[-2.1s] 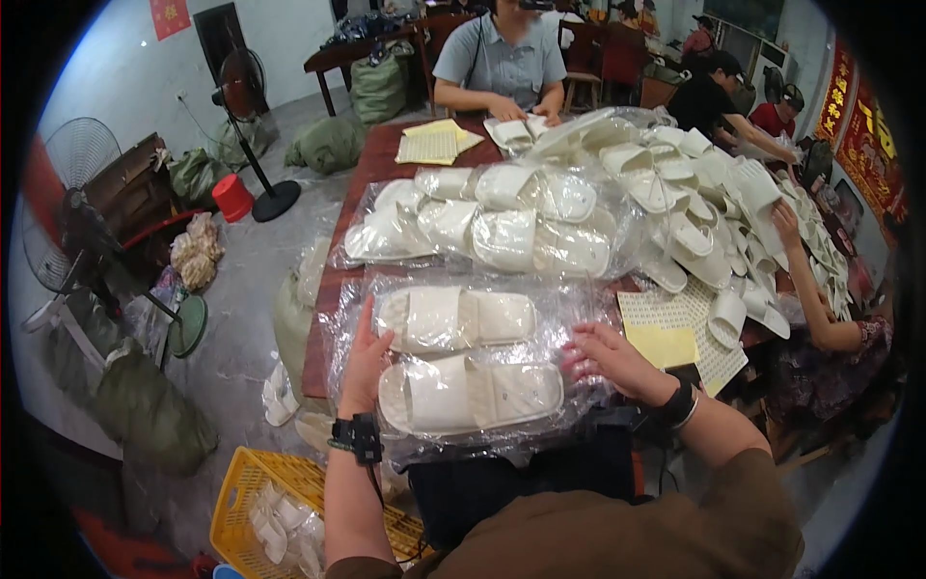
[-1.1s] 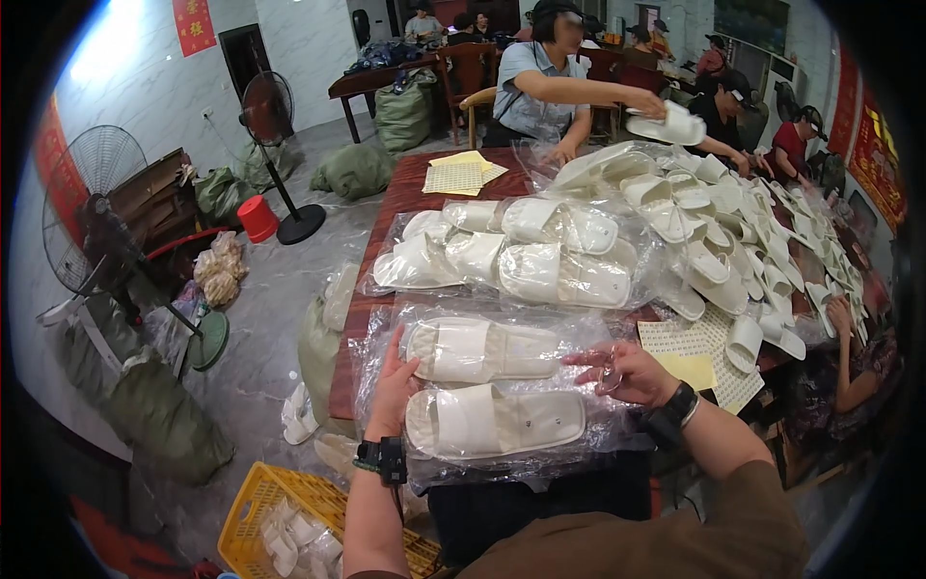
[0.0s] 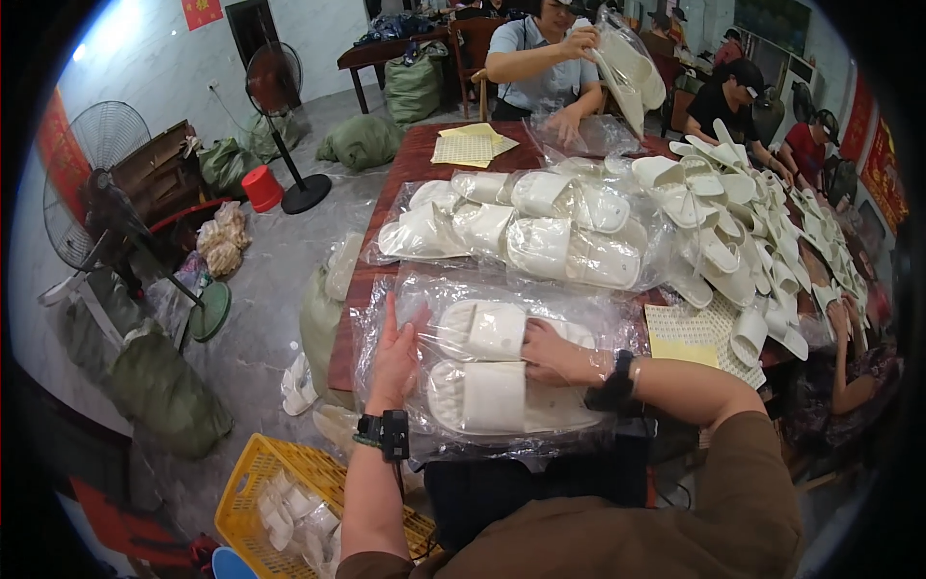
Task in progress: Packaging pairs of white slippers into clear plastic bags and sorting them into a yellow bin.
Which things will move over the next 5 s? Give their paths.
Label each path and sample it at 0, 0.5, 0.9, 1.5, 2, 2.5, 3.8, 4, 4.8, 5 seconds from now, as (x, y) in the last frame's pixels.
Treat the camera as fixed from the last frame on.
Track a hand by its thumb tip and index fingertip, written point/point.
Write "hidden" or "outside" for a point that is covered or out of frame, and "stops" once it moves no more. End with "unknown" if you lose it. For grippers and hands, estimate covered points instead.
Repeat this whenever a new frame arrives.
pair of white slippers: (509, 368) (671, 353) (694, 254) (505, 372) (523, 369) hidden (524, 372) stops
left hand: (411, 326)/(393, 297) (410, 330)/(386, 300) (408, 321)/(385, 292) (439, 324)/(419, 273) (503, 384)/(496, 323) unknown
right hand: (517, 371)/(496, 350) (674, 352)/(650, 336) (732, 272)/(719, 248) (512, 376)/(501, 344) (558, 331)/(545, 318) (599, 345)/(592, 335) (665, 341)/(665, 336) stops

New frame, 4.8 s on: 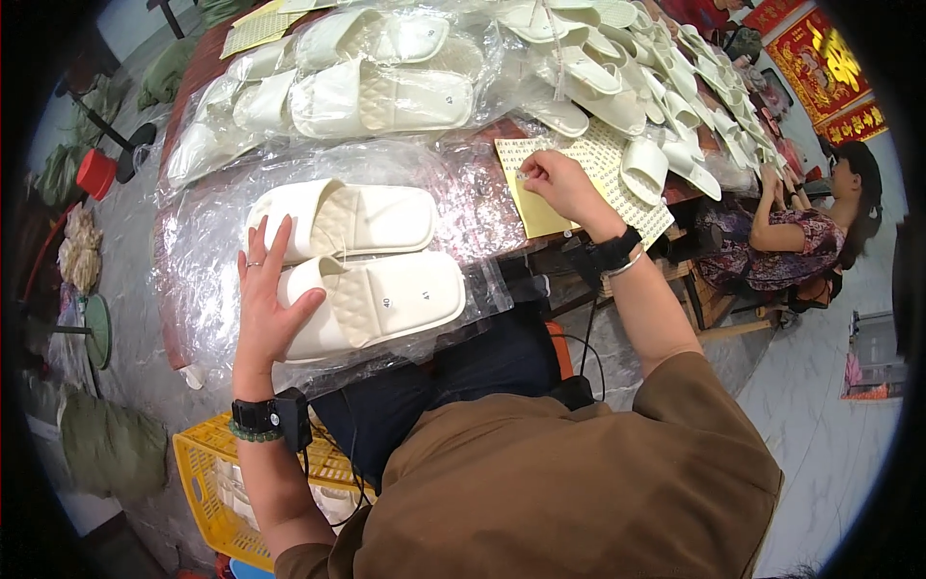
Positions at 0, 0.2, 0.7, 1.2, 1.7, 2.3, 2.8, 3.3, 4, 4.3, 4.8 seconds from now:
right hand: (526, 185)/(528, 175) (525, 180)/(524, 173) (525, 177)/(528, 172) (525, 177)/(526, 174) (526, 177)/(527, 172) (526, 178)/(526, 176) (532, 175)/(533, 173) (450, 224)/(445, 216) (366, 217)/(369, 208) (367, 215)/(350, 205) (361, 208)/(348, 201)

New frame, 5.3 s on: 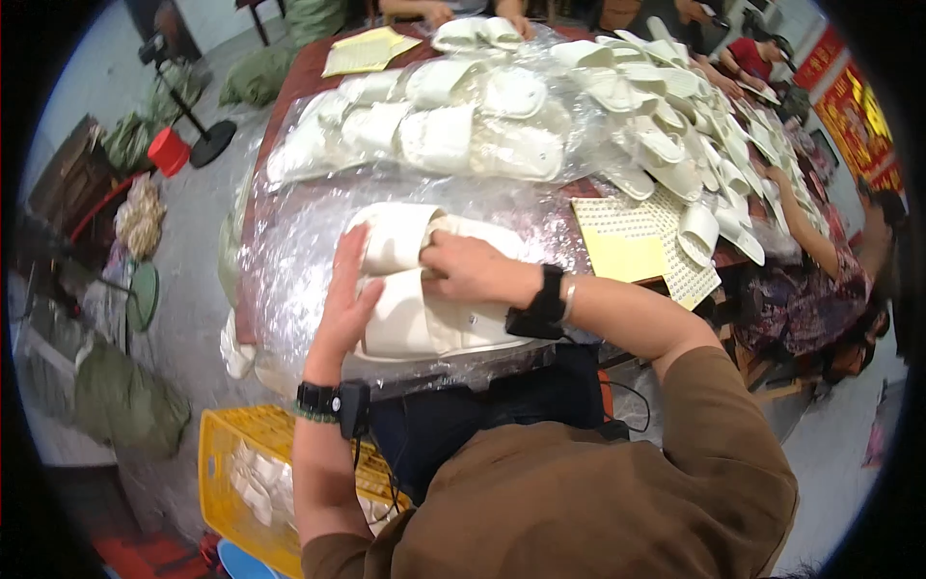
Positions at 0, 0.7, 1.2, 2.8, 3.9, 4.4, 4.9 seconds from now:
pair of white slippers: (437, 281) (708, 152) (720, 142) hidden hidden hidden hidden
pair of white slippers: (479, 120) (479, 120) (479, 120) (419, 218) (395, 281) (400, 278) (403, 283)
clear plastic bag: (495, 122) (495, 122) (495, 122) (430, 193) (425, 280) stops
left hand: (384, 282)/(363, 229) (370, 291)/(361, 247) (372, 294)/(362, 251) (332, 260)/(339, 229) (309, 269)/(321, 237) (312, 262)/(323, 237) (318, 274)/(317, 238)
right hand: (426, 287)/(432, 272) (731, 152)/(723, 145) (728, 133)/(728, 135) (499, 66)/(459, 53) (537, 232)/(528, 219) (466, 252)/(457, 206) (538, 246)/(543, 229)

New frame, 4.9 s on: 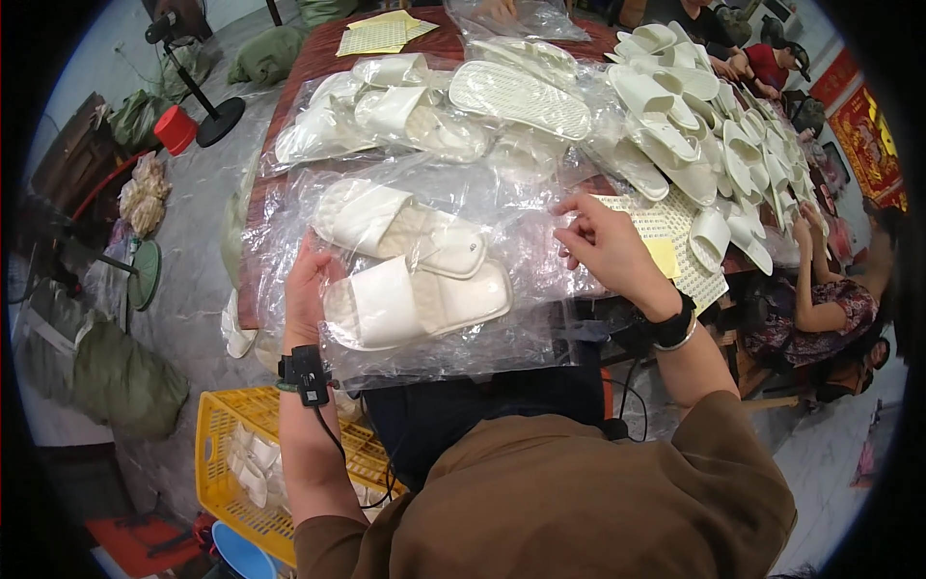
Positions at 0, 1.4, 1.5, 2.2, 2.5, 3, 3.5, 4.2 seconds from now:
pair of white slippers: (411, 268) (387, 260) (385, 260) (396, 261) (398, 263) (575, 215) (417, 218) hidden
clear plastic bag: (441, 271) (412, 259) (410, 259) (418, 258) (417, 261) (419, 262) (418, 273) (418, 273)
left hand: (324, 255)/(325, 217) (273, 241)/(330, 216) (270, 242)/(331, 218) (305, 228)/(281, 183) (292, 235)/(296, 205) (394, 297)/(343, 211) (329, 240)/(314, 196) unknown
right hand: (555, 240)/(561, 223) (404, 268)/(378, 251) (403, 268)/(377, 254) (403, 273)/(390, 250) (399, 270)/(390, 250) (583, 212)/(564, 196) (437, 228)/(423, 203) (462, 197)/(449, 183)

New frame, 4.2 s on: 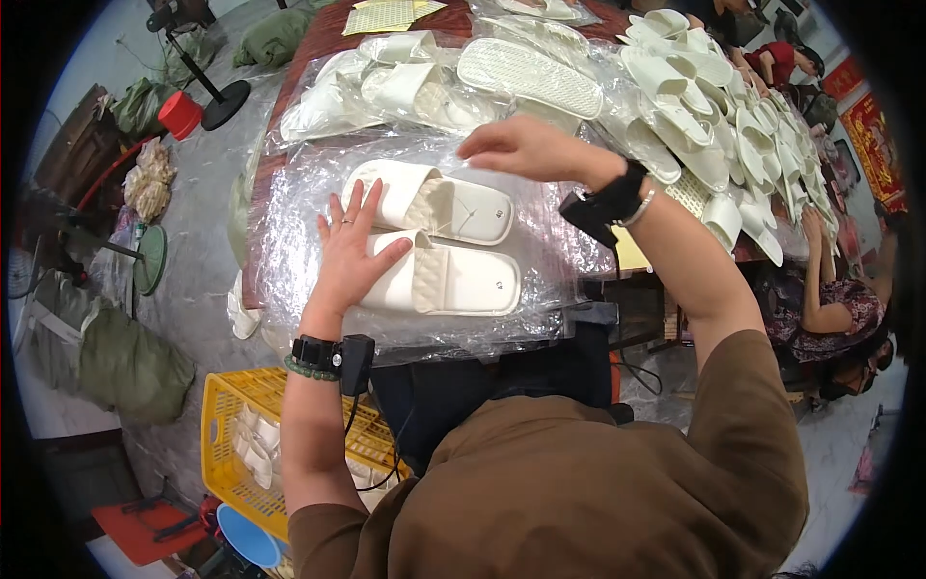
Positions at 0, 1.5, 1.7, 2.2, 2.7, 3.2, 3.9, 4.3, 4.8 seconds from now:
pair of white slippers: hidden hidden hidden hidden hidden hidden (418, 242) (617, 141) (760, 117)
right hand: (474, 174)/(460, 161) (505, 220)/(502, 213) (503, 221)/(502, 215) (491, 199)/(492, 191) (467, 199)/(464, 192) (458, 190)/(458, 185) (410, 252)/(408, 242) (633, 138)/(633, 131) (781, 100)/(787, 99)

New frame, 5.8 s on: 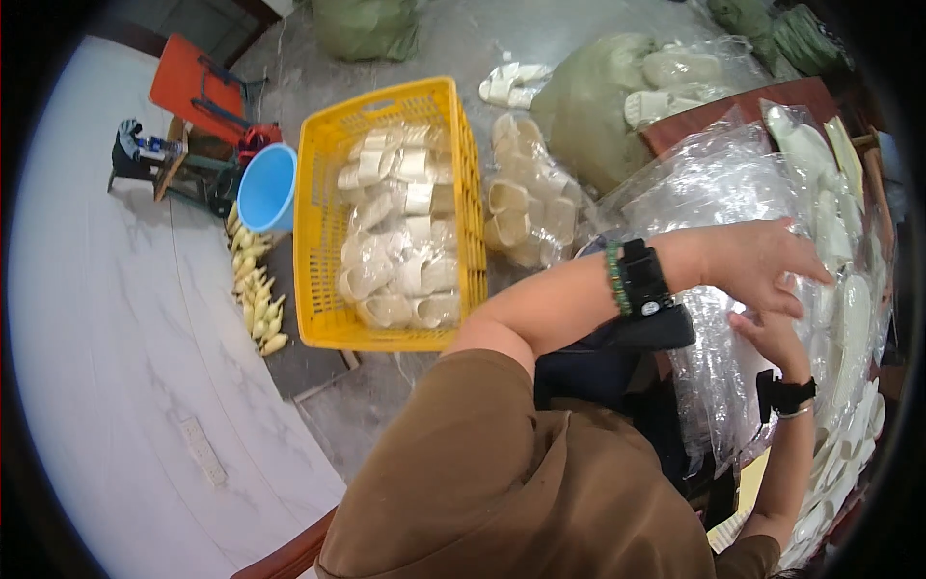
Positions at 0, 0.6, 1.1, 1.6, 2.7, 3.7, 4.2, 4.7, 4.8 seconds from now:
bagged pair of cream slippers: (401, 294) (401, 294) hidden hidden hidden (405, 282) (365, 256) (367, 119) (436, 24)
left hand: (794, 313)/(818, 276) (389, 284)/(370, 247) (463, 252)/(476, 240) (570, 259)/(595, 251) (466, 241)/(477, 237) (444, 281)/(443, 278) (309, 237)/(305, 222) (283, 57)/(280, 35) outside
right hand: (733, 321)/(755, 263) (740, 330)/(770, 264) (692, 307)/(722, 237) unknown

